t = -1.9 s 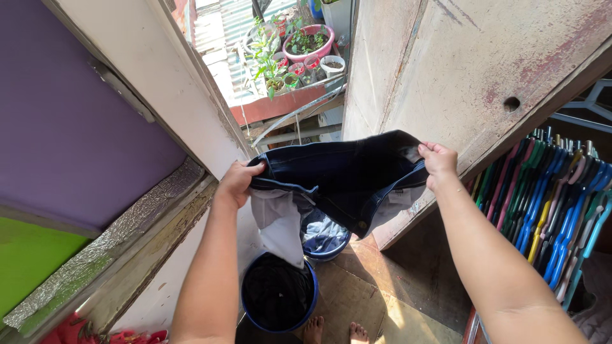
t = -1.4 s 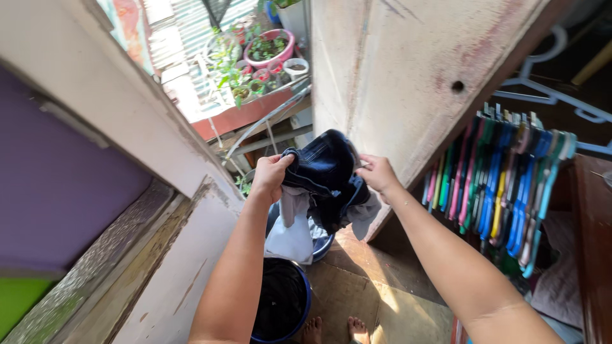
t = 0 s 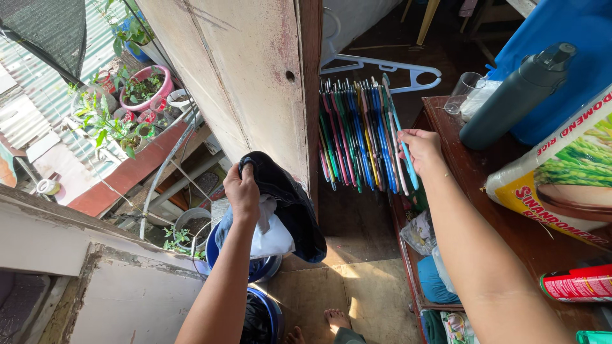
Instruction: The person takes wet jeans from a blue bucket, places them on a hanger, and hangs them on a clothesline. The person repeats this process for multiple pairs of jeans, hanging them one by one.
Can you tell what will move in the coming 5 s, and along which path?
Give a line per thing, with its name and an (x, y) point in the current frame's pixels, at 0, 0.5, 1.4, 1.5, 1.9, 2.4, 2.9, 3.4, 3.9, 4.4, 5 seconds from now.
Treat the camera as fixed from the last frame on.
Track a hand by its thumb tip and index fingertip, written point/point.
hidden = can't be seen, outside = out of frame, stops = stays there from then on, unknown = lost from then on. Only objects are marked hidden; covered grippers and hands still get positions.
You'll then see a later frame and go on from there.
dark blue jeans with white pocket linings: (275, 212) (276, 210) (281, 210) (284, 210) (286, 215) (281, 221) (287, 223) (266, 233) (238, 244) (218, 237) (213, 244)
light blue plastic hanger: (402, 139) (393, 134) (407, 154) (409, 149) (420, 146) (424, 156) (400, 182) (346, 177) (267, 145) (207, 124) (142, 147)
left hand: (248, 163)/(251, 162) (251, 163)/(255, 161) (262, 163)/(264, 159) (263, 164)/(264, 159) (270, 167)/(271, 162) (272, 173)/(274, 166) (272, 173)/(275, 167) (243, 179)/(251, 175) (180, 177)/(194, 184) (115, 180)/(136, 183) (24, 226)/(61, 236)
right hand: (399, 133)/(398, 134) (392, 126)/(390, 131) (406, 147)/(402, 147) (407, 144)/(404, 144) (383, 141)/(387, 141) (396, 133)/(399, 135) (353, 159)/(360, 160) (301, 159)/(308, 159) (249, 185)/(250, 176) (261, 257)/(264, 236) (278, 205)/(285, 202)

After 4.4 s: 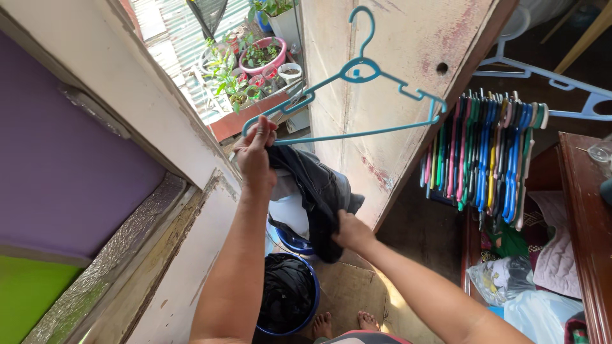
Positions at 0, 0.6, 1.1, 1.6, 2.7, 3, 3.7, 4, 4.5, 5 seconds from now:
dark blue jeans with white pocket linings: (311, 201) (304, 205) (302, 190) (300, 195) (311, 196) (321, 193) (337, 184) (342, 188) (345, 171) (351, 172)
light blue plastic hanger: (352, 94) (289, 98) (300, 107) (282, 126) (305, 133) (312, 127) (337, 123) (330, 126) (340, 98) (350, 90)
left hand: (261, 119)/(273, 128) (191, 134)/(209, 151) (209, 130)/(223, 148) (180, 146)/(197, 164) (197, 141)/(214, 157) (203, 141)/(224, 157) (244, 125)/(260, 125) (276, 147)/(251, 142) (346, 226)/(357, 177) (323, 222)/(341, 180)
right hand: (333, 235)/(342, 217) (364, 193)/(371, 193) (369, 161)/(366, 171) (380, 177)/(373, 162) (397, 153)/(384, 160) (399, 144)/(390, 151) (391, 140)/(392, 146) (383, 140)/(385, 147) (381, 127)/(376, 130) (396, 120)/(388, 124)

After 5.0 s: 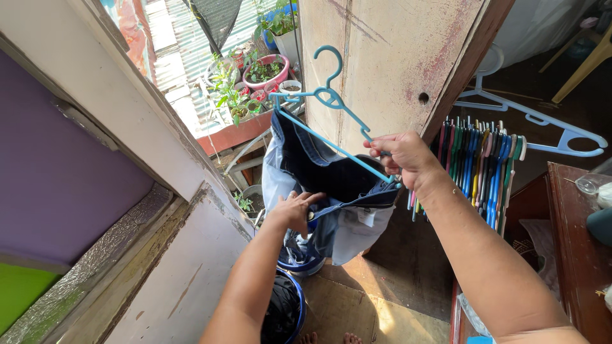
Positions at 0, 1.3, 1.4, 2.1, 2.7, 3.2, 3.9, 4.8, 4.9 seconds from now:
dark blue jeans with white pocket linings: (330, 191) (335, 180) (331, 181) (318, 153) (315, 185) (317, 182) (318, 192) (305, 155) (297, 138)
light blue plastic hanger: (330, 113) (336, 80) (328, 92) (355, 73) (326, 98) (311, 90) (291, 97) (270, 10) outside
left hand: (301, 239)/(322, 197) (293, 195)/(299, 185) (295, 189)/(294, 191) (279, 134)/(282, 140) (275, 188)/(274, 186) (306, 223)/(326, 192) (323, 105)/(316, 96) outside outside
right hand: (373, 144)/(366, 147) (385, 95)/(382, 96) (378, 110)/(373, 108) (383, 114)/(385, 103) (363, 125)/(361, 114) (352, 116)/(350, 104) (358, 143)/(354, 121) (325, 75)/(317, 67) (309, 45)/(303, 27)

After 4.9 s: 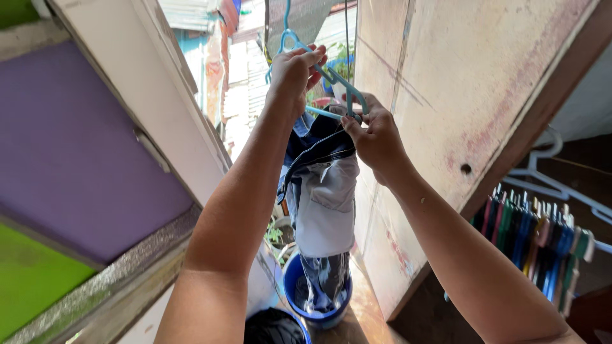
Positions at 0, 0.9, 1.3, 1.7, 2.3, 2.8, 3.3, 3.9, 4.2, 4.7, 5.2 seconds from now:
dark blue jeans with white pocket linings: (323, 196) (264, 127) (253, 96) (241, 78) (209, 53) (164, 9) (145, 20) (158, 47) (173, 50) (191, 67) (217, 79)
light blue plastic hanger: (308, 59) outside outside outside outside outside outside outside outside hidden hidden
left hand: (319, 50)/(321, 48) outside outside outside (218, 29)/outside outside outside (161, 10)/outside (185, 17)/(141, 24) (200, 90)/(191, 89) (237, 100)/(234, 102)
right hand: (344, 116)/(341, 99) outside outside outside outside outside outside outside outside (230, 78)/(226, 80) (244, 98)/(245, 101)

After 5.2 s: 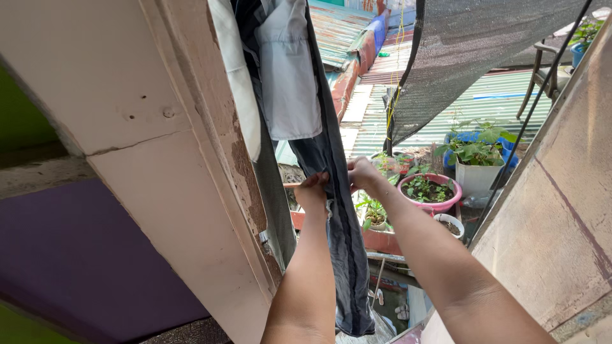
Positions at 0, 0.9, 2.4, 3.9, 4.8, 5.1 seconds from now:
dark blue jeans with white pocket linings: (311, 143) (313, 137) (318, 126) (314, 132) (313, 135) (308, 140)
left hand: (325, 175)/(322, 174) (310, 167)/(285, 165) (302, 157)/(297, 149) (304, 164)/(297, 151) (302, 194)/(290, 193) (317, 169)/(304, 161)
right hand: (335, 174)/(335, 178) (352, 172)/(350, 176) (349, 119)/(351, 113) (302, 169)/(313, 171) (327, 153)/(327, 149) (345, 145)/(351, 131)

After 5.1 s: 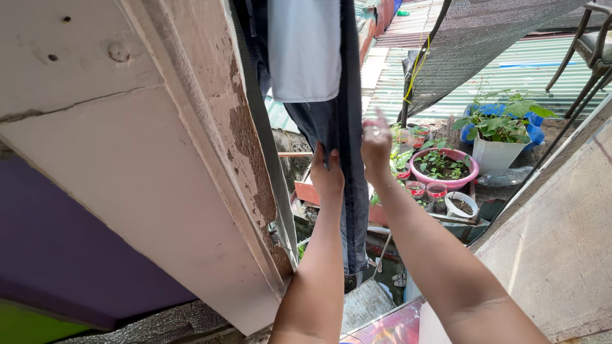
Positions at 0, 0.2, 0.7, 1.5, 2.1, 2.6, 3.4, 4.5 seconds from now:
dark blue jeans with white pocket linings: (325, 115) (320, 117) (318, 111) (338, 108) (318, 249) stops
left hand: (333, 149)/(319, 139) (322, 162)/(311, 154) (330, 163)/(318, 162) (371, 168)/(337, 152) (394, 276)/(378, 225) outside outside outside
right hand: (369, 123)/(377, 107) (347, 154)/(341, 158) (343, 158)/(342, 160) (381, 159)/(386, 145) (408, 268)/(439, 228) outside/(420, 327) outside outside

